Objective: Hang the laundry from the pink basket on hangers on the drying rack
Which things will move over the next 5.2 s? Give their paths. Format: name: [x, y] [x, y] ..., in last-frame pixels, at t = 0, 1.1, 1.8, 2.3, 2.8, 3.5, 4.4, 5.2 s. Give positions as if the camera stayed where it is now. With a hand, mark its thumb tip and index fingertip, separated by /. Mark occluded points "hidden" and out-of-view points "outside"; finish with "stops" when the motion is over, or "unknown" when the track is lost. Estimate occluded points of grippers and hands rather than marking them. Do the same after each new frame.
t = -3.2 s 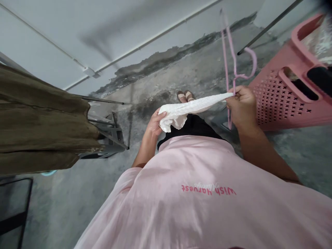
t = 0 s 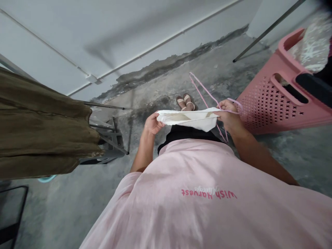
white sleeveless top: [188, 119] [177, 123] [183, 118] [180, 119] [187, 116] [197, 110] [190, 112] [190, 116]
pink hanger: [213, 107] [183, 100] [210, 116] [200, 119] [205, 109] [215, 91] [211, 97] [198, 96]
left hand: [161, 115]/[161, 113] [162, 110]/[164, 108] [146, 105]/[144, 109] [154, 109]/[153, 110] [163, 116]/[158, 107] [187, 136]/[186, 133] [145, 117]/[147, 117] [149, 121]/[149, 117]
right hand: [209, 111]/[218, 109] [214, 107]/[212, 115] [212, 115]/[223, 123] [201, 121]/[214, 124] unknown

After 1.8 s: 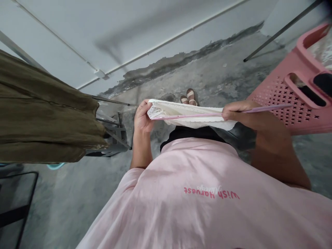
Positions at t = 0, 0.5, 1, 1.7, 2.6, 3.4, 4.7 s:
white sleeveless top: [189, 115] [186, 116] [192, 113] [202, 108] [196, 110] [198, 114] hidden
pink hanger: [218, 114] [206, 117] [213, 106] [225, 88] [220, 94] [207, 93] hidden
left hand: [152, 100]/[151, 104] [160, 104]/[159, 106] [169, 112]/[164, 103] [192, 133]/[190, 130] [151, 112]/[153, 112] [154, 116]/[154, 112] unknown
right hand: [219, 113]/[230, 122] [207, 119]/[220, 123] unknown

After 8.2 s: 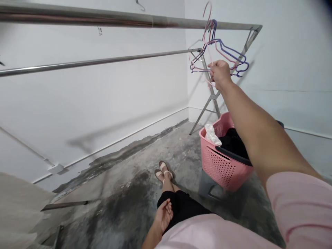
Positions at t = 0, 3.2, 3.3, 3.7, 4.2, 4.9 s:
cream lace garment: [212, 135] hidden [231, 150] [193, 131] [153, 111] [138, 183]
pink hanger: [209, 55] hidden [207, 112] [208, 111] [208, 113] [181, 140]

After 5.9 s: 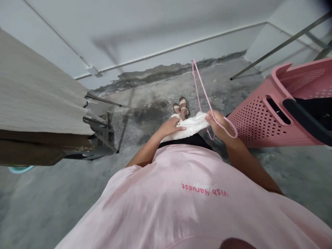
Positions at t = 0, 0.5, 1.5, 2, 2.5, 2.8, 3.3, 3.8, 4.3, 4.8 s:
pink hanger: [206, 100] [212, 100] [212, 117] [226, 97] [259, 86] [255, 80] [249, 80] [243, 81] [262, 97] [188, 107]
left hand: [186, 130]/[184, 123] [161, 118]/[162, 119] [162, 116]/[161, 115] [166, 117]/[166, 115] [168, 118]/[169, 115] [169, 119]/[170, 116] [170, 119]/[170, 116] [170, 120]/[170, 117] [171, 120]/[172, 117] [166, 118]/[165, 116]
right hand: [205, 116]/[207, 120] [210, 115]/[210, 119] [213, 119]/[210, 119] [235, 116]/[236, 116] [295, 110]/[270, 112] [288, 96]/[246, 113] [272, 99]/[240, 113] [263, 93]/[235, 108] [273, 76]/[243, 101] [198, 103]/[200, 113]

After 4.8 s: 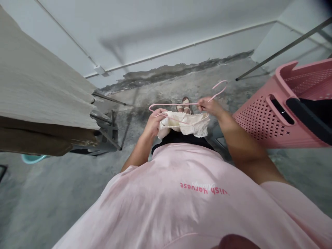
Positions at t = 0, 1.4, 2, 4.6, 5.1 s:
cream lace garment: [184, 124] [182, 121] [187, 122] hidden outside
pink hanger: [189, 105] [194, 112] [197, 113] hidden hidden
right hand: [199, 101]/[201, 111] [191, 111]/[198, 118] [194, 110]/[207, 119] [183, 138]/[181, 137] [182, 136]/[180, 135]

